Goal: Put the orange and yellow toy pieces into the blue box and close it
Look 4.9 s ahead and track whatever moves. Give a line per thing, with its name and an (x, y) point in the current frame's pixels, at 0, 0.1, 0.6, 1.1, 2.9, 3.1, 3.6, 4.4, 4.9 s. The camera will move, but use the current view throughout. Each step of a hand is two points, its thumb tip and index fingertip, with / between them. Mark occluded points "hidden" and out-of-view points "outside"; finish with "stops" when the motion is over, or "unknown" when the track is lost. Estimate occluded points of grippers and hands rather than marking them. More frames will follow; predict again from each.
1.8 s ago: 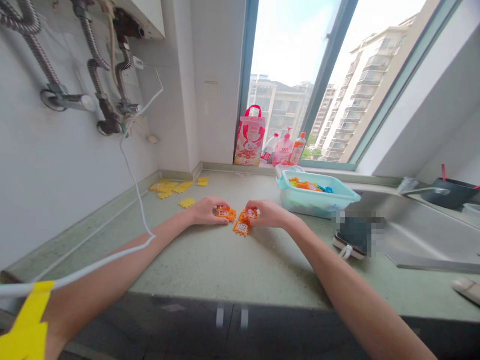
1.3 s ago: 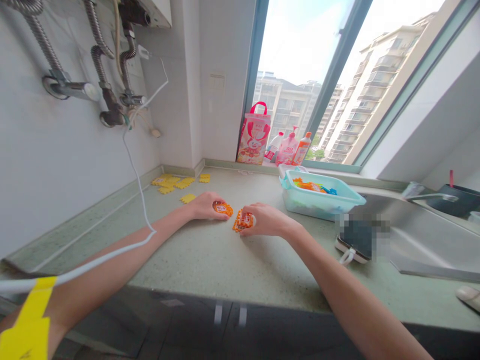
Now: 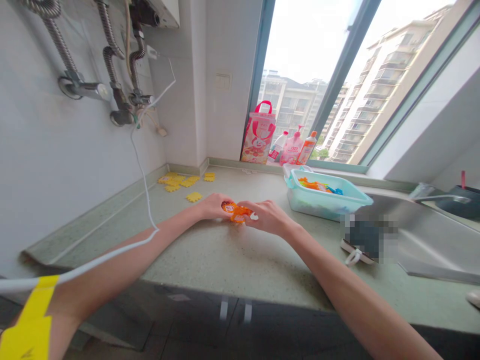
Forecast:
orange toy pieces: (241, 213) (241, 211) (283, 170) (300, 180) hidden hidden hidden hidden hidden
yellow toy pieces: (180, 182) (180, 182) (180, 182) (180, 182) (180, 182) (180, 182) (185, 181) (199, 196) (238, 221)
left hand: (234, 217)/(234, 211) (234, 217)/(234, 211) (237, 218)/(235, 210) (239, 224)/(240, 209) (249, 273)/(260, 232) (195, 187)/(193, 177) (188, 184)/(181, 179) (200, 196)/(197, 189) (238, 221)/(236, 207)
right hand: (246, 217)/(237, 207) (245, 217)/(237, 205) (285, 178)/(285, 164) (292, 181)/(292, 173) (334, 180)/(344, 180) (292, 179)/(292, 170) (192, 184)/(201, 173) (195, 204)/(202, 194) (243, 230)/(241, 213)

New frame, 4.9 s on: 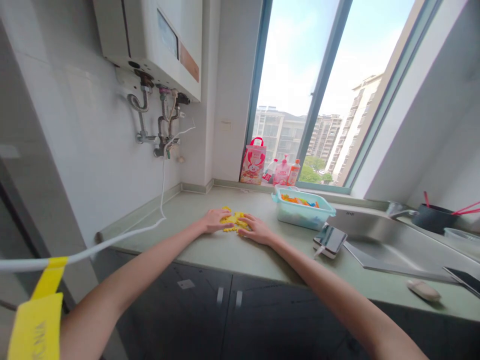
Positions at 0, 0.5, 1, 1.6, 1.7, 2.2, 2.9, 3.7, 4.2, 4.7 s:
small stack of yellow toy pieces: hidden (245, 218) (254, 218) (257, 224) (260, 223) (245, 228) (246, 217) (251, 216) (283, 192) (311, 200)
left hand: (235, 225)/(234, 216) (226, 207)/(230, 212) (227, 208)/(231, 208) (221, 214)/(222, 209) (219, 213)/(219, 208) (225, 217)/(225, 212) (222, 218)/(223, 213) (235, 223)/(233, 217) stops
right hand: (238, 231)/(237, 220) (246, 220)/(241, 218) (253, 219)/(252, 209) (260, 230)/(254, 223) (260, 228)/(257, 222) (239, 237)/(242, 229) (246, 221)/(248, 216) (251, 223)/(253, 217) (279, 196)/(284, 191) (302, 197)/(307, 203)

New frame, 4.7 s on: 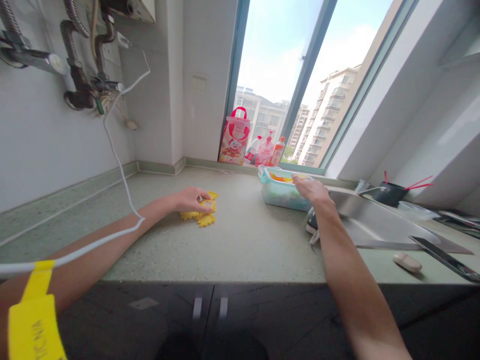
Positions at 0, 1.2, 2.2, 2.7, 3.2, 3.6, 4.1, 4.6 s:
yellow toy pieces: (203, 212) (203, 212) (206, 210) (210, 207) (212, 202) (213, 204) (212, 208) (215, 205)
left hand: (213, 211)/(211, 203) (185, 203)/(186, 199) (189, 212)/(193, 204) (206, 206)/(209, 193) (211, 203)/(216, 192) (214, 212)/(218, 205) (207, 212)/(209, 196) (211, 210)/(214, 198)
right hand: (294, 176)/(296, 183) (216, 217)/(211, 209) (219, 212)/(215, 205) (225, 208)/(221, 202) (230, 196)/(229, 192) (217, 201)/(215, 196) (212, 206)/(214, 201) (218, 206)/(217, 201)

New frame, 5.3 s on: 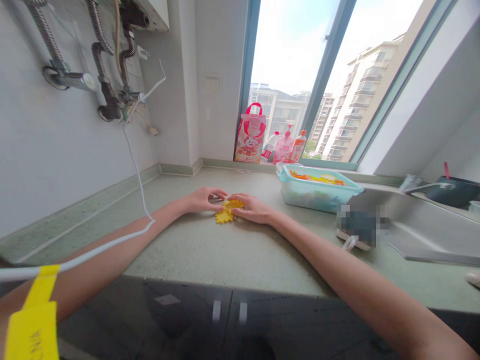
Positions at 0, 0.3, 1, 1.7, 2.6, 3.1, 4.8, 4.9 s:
yellow toy pieces: (232, 207) (236, 206) (235, 199) (230, 207) (248, 193) (253, 210) hidden hidden
left hand: (225, 210)/(228, 198) (223, 204)/(224, 198) (233, 200)/(235, 192) (215, 178)/(221, 177) (221, 185)/(227, 187) (222, 186)/(228, 191) unknown
right hand: (232, 211)/(226, 202) (232, 213)/(231, 203) (235, 208)/(234, 196) (224, 214)/(220, 208) (241, 195)/(235, 187) (251, 211)/(252, 207) (292, 171)/(296, 175) (291, 171)/(294, 179)

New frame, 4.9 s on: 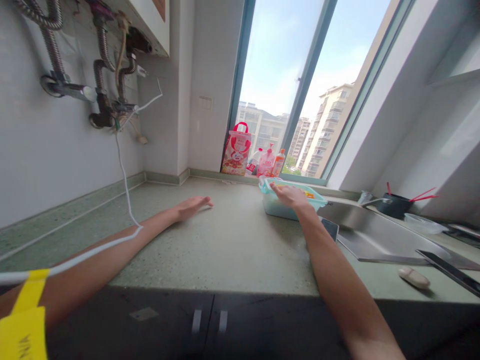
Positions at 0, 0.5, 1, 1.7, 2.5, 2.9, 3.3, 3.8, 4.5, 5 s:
light blue plastic box: (290, 201) (287, 200) (220, 199) stops
white box lid with blue handle: hidden hidden (276, 189) (276, 189) (275, 178) (269, 153) (231, 182) (229, 181) (227, 182) (225, 185)
left hand: (210, 198)/(213, 208) (209, 196)/(213, 206) (175, 173)/(185, 177) (186, 180)/(192, 185) (194, 183)/(197, 176) (199, 185)/(203, 187) (188, 178)/(203, 187) (193, 179)/(202, 186) (206, 182)/(190, 164) (213, 196)/(209, 174)
right hand: (271, 185)/(274, 192) (263, 195)/(269, 195) (235, 200)/(231, 193) (262, 190)/(269, 186) (265, 192)/(276, 179) (263, 174)/(264, 165) (242, 188)/(237, 188) (233, 181)/(236, 187) (232, 180)/(234, 189) (244, 176)/(239, 185)

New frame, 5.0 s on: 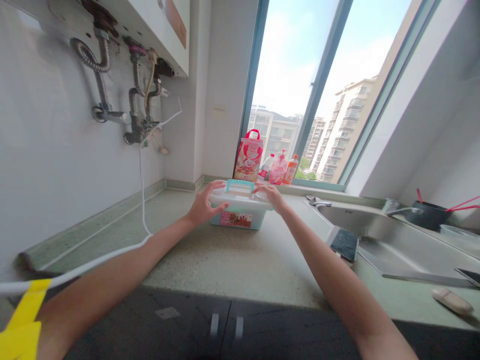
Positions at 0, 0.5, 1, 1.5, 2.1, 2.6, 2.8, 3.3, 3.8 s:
light blue plastic box: (239, 211) (239, 211) (239, 211) (240, 212) (272, 202) (299, 200) (296, 201) (306, 202) (300, 204)
white box lid with blue handle: (240, 194) (241, 192) (239, 193) (240, 193) (274, 188) (301, 188) (299, 188) (306, 190) (302, 191)
left hand: (229, 204)/(225, 184) (213, 188)/(217, 182) (209, 188)/(212, 180) (208, 190)/(213, 182) (210, 194)/(211, 189) (212, 196)/(214, 196) (212, 196)/(215, 197) (213, 198)/(215, 198) (217, 211)/(215, 209)
right hand: (258, 185)/(253, 192) (283, 186)/(265, 182) (260, 188)/(253, 181) (266, 194)/(258, 195) (294, 193)/(293, 193) (311, 194)/(315, 194) (309, 193)/(311, 188) (282, 193)/(284, 181) (248, 216)/(245, 211)

